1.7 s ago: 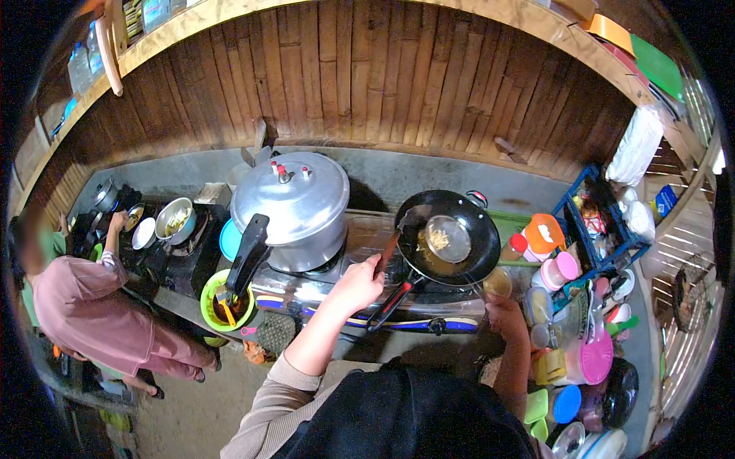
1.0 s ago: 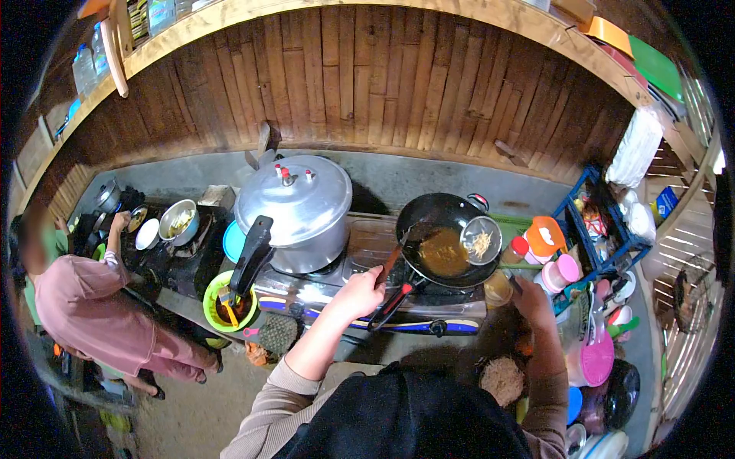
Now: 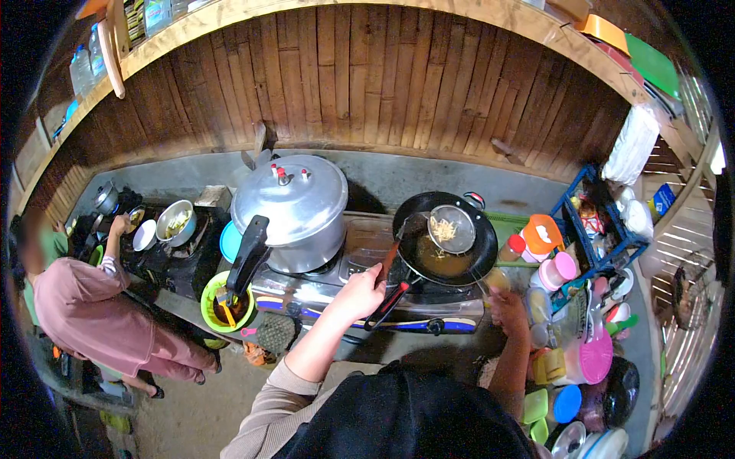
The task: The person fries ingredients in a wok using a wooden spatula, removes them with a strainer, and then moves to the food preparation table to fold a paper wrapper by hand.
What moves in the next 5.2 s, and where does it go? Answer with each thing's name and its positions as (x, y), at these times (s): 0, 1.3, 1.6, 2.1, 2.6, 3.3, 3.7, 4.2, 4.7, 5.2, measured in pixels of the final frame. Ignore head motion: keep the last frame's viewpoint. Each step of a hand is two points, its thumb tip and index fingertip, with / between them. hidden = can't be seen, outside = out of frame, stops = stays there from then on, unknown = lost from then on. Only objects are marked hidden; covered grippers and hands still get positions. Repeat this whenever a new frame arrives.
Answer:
metal mesh strainer: (451, 229) (455, 222) (463, 214) (449, 237) (451, 232) (429, 242) (465, 228) (448, 251) (458, 230) (442, 238)
right hand: (491, 295)/(491, 288) (490, 288)/(489, 279) (495, 282)/(495, 269) (489, 292)/(490, 278) (495, 294)/(494, 285) (480, 289)/(478, 278) (510, 281)/(507, 269) (511, 293)/(507, 279) (510, 284)/(506, 275) (489, 290)/(488, 276)

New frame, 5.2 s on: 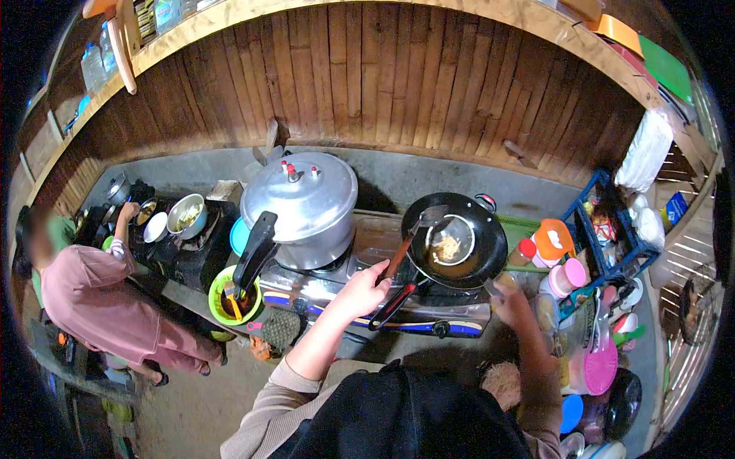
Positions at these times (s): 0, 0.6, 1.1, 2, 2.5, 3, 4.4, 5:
metal mesh strainer: (450, 240) (474, 226) (445, 230) (482, 232) (436, 248) (483, 227) (477, 231) (435, 247)
right hand: (496, 294)/(495, 280) (514, 284)/(514, 270) (488, 281)/(489, 268) (528, 287)/(525, 275) (503, 298)/(497, 288) (520, 279)/(521, 267) (510, 276)/(511, 265) (493, 297)/(490, 290)

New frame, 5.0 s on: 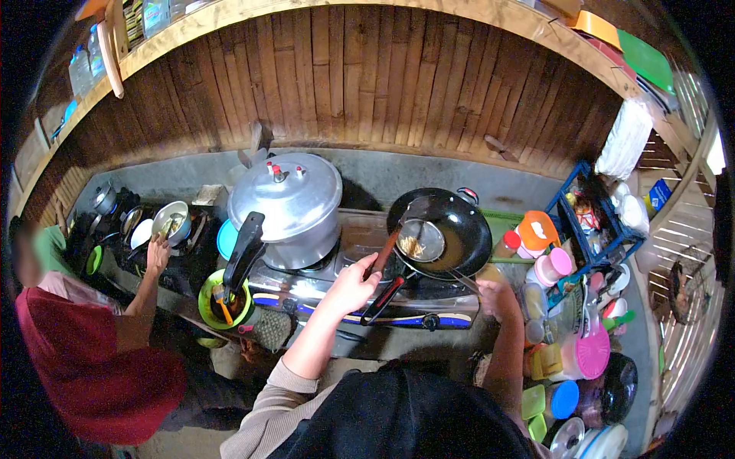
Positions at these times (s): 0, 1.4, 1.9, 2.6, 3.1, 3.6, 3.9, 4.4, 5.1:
wooden-handled spatula: (394, 236) (413, 247) (412, 249) (412, 249) hidden hidden hidden hidden hidden
metal mesh strainer: (420, 241) (450, 224) (451, 226) (451, 226) (451, 226) hidden hidden hidden hidden
left hand: (378, 273)/(372, 254) (392, 261)/(388, 246) (429, 332)/(442, 316) (437, 410)/(430, 415) outside unknown
right hand: (480, 286)/(477, 280) (488, 300)/(486, 295) (552, 328)/(557, 321) (465, 421)/(463, 412) outside unknown

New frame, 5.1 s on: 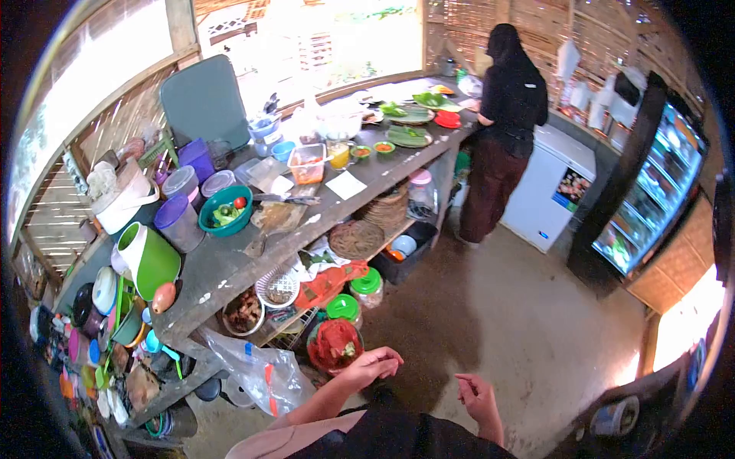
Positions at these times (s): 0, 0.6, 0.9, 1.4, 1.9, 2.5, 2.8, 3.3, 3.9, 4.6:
left hand: (397, 360)/(402, 360) (352, 220)/(355, 220) (360, 186)/(361, 187) (325, 189)/(323, 184) (344, 188)/(344, 196) (336, 194)/(342, 199) (337, 195)/(344, 204) (335, 173)/(342, 181) (321, 184)/(332, 188) (317, 180)/(326, 183)
right hand: (461, 380)/(457, 376) (421, 223)/(418, 222) (397, 176)/(392, 176) (371, 166)/(364, 165) (365, 174)/(357, 170) (363, 174)/(357, 171) (368, 165)/(362, 163) (365, 61)/(361, 61) (328, 104)/(332, 105) (328, 114)/(331, 115)

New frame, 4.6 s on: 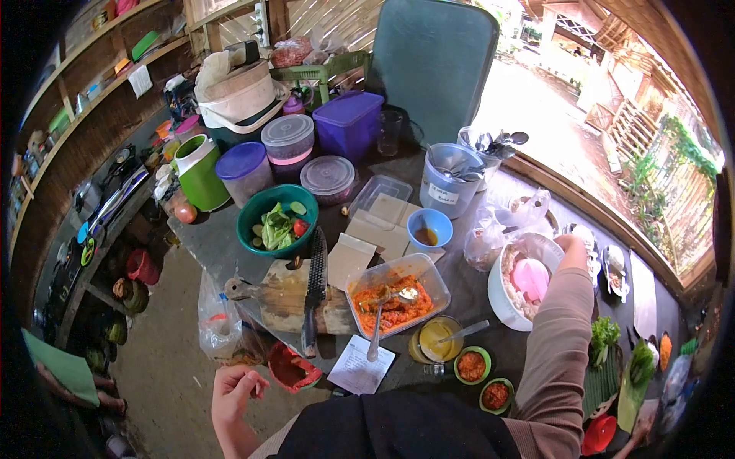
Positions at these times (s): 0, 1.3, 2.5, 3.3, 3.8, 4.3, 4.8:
worn round metal plate: (551, 221) (464, 269) (252, 300) (258, 323) (346, 358) (365, 371) (361, 361)
clear plastic bag of food: (489, 238) hidden (487, 209) (365, 221) (376, 220) stops
white rice basket with pink scoop: (524, 281) (524, 281) (524, 281) (524, 281) (524, 281) (531, 285) (514, 245)
left hand: (251, 370)/(264, 382) (374, 298)/(416, 266) (205, 312)/(217, 307) (211, 342)/(219, 324) (283, 351)/(300, 345) (302, 358)/(323, 344) (298, 352)/(310, 346)
right hand: (555, 240)/(557, 244) (554, 241)/(552, 222) (528, 146)/(526, 163) (393, 180)/(394, 185) (567, 336)/(566, 316) (546, 318)/(542, 317) (527, 270)/(522, 273)

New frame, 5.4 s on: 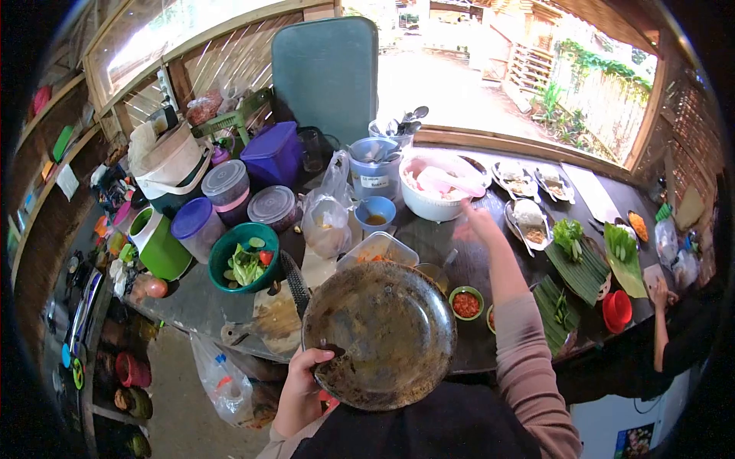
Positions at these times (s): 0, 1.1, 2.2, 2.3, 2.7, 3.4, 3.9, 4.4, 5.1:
worn round metal plate: (379, 335) (512, 249) (475, 253) stops
left hand: (321, 351)/(330, 338) (385, 344)/(405, 341) (370, 360)/(382, 361) (374, 362)/(386, 365) (415, 379)/(416, 384) (399, 395)/(402, 407) (357, 450)/(367, 452) outside outside
right hand: (470, 193)/(464, 207) (550, 254)/(545, 255) (506, 266)/(509, 266) (512, 269)/(517, 265) (522, 362)/(530, 341) (440, 422)/(436, 411) outside/(409, 456) outside outside

